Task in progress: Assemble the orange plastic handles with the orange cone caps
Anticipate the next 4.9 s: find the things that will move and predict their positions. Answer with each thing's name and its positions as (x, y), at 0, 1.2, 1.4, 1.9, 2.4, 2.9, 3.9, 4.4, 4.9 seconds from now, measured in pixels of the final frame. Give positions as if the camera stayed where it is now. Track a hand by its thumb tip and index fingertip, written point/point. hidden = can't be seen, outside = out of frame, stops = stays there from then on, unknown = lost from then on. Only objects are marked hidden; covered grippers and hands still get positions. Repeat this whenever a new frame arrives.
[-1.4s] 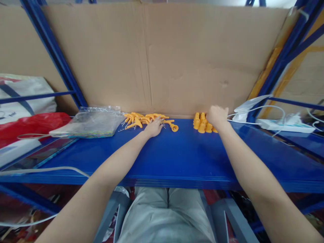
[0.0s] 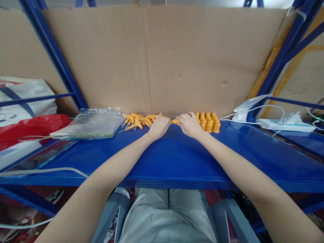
orange cone cap: (177, 122) (179, 126) (179, 127) (179, 126) (181, 125) (199, 111) (223, 128) stops
left hand: (170, 123)/(170, 123) (174, 128)/(173, 129) (174, 128)/(172, 130) (174, 128)/(172, 129) (174, 127)/(171, 128) (171, 124)/(171, 124) (162, 123)/(170, 121) (163, 125)/(170, 120) (161, 124)/(167, 123)
right hand: (178, 123)/(175, 119) (178, 127)/(176, 125) (177, 128)/(176, 125) (177, 128)/(176, 125) (181, 125)/(178, 123) (196, 111)/(197, 108) unknown

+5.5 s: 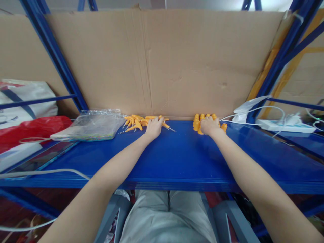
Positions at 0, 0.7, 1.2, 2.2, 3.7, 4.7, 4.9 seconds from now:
orange cone cap: (201, 130) (187, 124) (188, 123) (185, 123) (181, 124) stops
left hand: (160, 123)/(163, 121) (165, 124)/(166, 120) (164, 124)/(165, 121) (164, 125)/(167, 120) (169, 126)/(168, 121) stops
right hand: (201, 127)/(199, 120) (185, 127)/(183, 124) (186, 125)/(184, 123) (185, 125)/(181, 122) (184, 120)/(183, 124) (182, 124)/(183, 126) (183, 123)/(184, 126)

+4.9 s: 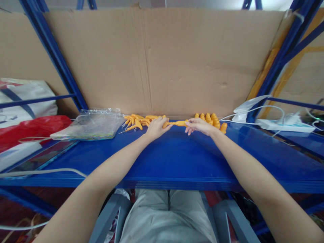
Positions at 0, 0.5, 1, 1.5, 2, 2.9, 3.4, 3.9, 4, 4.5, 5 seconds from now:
orange corkscrew handle: (167, 124) (167, 124) (168, 123) (169, 126) (170, 126) (188, 107) (191, 107) stops
orange cone cap: (181, 124) (182, 123) (182, 124) (181, 126) (181, 127) (187, 117) (189, 117) stops
left hand: (170, 125)/(168, 121) (171, 124)/(167, 121) (170, 125)/(167, 121) (171, 127)/(168, 124) (172, 127)/(169, 124) (165, 124)/(168, 120) (166, 126)/(168, 123) (166, 127)/(168, 123) (166, 127)/(168, 123) (166, 129)/(169, 124) (164, 129)/(168, 125)
right hand: (183, 122)/(184, 125) (182, 117)/(185, 128) (183, 118)/(183, 128) (178, 128)/(177, 126) (178, 129)/(178, 127) (184, 112)/(185, 113) unknown

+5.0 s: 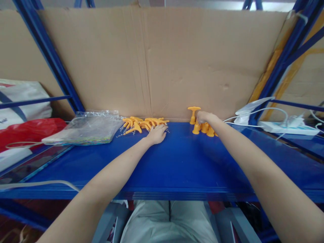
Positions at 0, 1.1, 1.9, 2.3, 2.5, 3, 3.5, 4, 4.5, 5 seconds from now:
orange corkscrew handle: hidden (151, 121) (155, 122) (166, 127) (167, 128) (173, 129) stops
orange cone cap: (196, 129) (188, 133) (185, 131) (185, 130) (185, 130) (183, 130) (183, 129) stops
left hand: (165, 132)/(168, 127) (158, 129)/(161, 127) (159, 122)/(160, 123) (167, 129)/(169, 128) (168, 129)/(171, 127) (174, 131)/(174, 129) (173, 130)/(174, 129) stops
right hand: (192, 124)/(193, 120) (185, 138)/(189, 136) (186, 135)/(183, 131) (185, 133)/(182, 130) (185, 133)/(182, 130) (183, 133)/(179, 130) (182, 132)/(179, 128) (184, 133)/(181, 123) (183, 127)/(183, 126) (183, 127)/(185, 128)

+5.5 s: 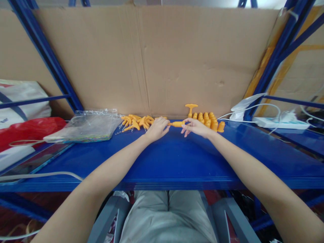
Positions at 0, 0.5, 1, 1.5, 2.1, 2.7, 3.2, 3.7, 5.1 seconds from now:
orange corkscrew handle: (169, 124) (170, 124) (171, 126) (171, 125) (171, 125) (173, 125) (176, 123) (181, 107) (185, 107)
orange cone cap: (178, 124) (179, 125) (180, 127) (180, 127) (181, 129) (182, 134) (185, 135) (184, 120) (184, 117)
left hand: (169, 126)/(169, 126) (169, 126)/(170, 126) (170, 127)/(171, 127) (171, 126)/(171, 127) (172, 127)/(172, 127) (172, 128)/(174, 128) (173, 128)/(178, 128) (169, 126)/(175, 125) (167, 126)/(173, 126)
right hand: (179, 126)/(181, 124) (179, 121)/(183, 128) (179, 124)/(180, 124) (178, 129)/(178, 128) (177, 126)/(178, 126) (167, 117)/(170, 120) (173, 122)/(172, 120) (185, 107)/(183, 106) (189, 107)/(188, 104)

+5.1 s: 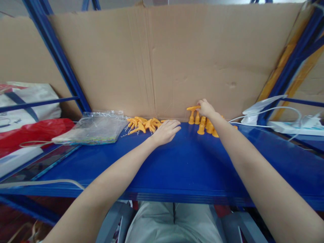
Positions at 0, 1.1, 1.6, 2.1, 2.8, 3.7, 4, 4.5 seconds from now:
orange corkscrew handle: hidden (161, 126) (163, 127) (169, 132) (171, 131) (173, 131) stops
orange cone cap: (201, 130) (201, 130) (197, 133) (193, 135) (187, 135) (191, 131) stops
left hand: (174, 130)/(180, 129) (166, 132)/(170, 129) (168, 132)/(170, 135) (178, 138)/(179, 135) (169, 132)/(173, 130) (172, 132)/(173, 132) stops
right hand: (196, 109)/(196, 106) (202, 125)/(199, 124) (197, 128)/(195, 130) (192, 132)/(190, 131) (185, 138)/(185, 134) (191, 133)/(188, 128) (193, 133)/(190, 127) (195, 132)/(191, 127)

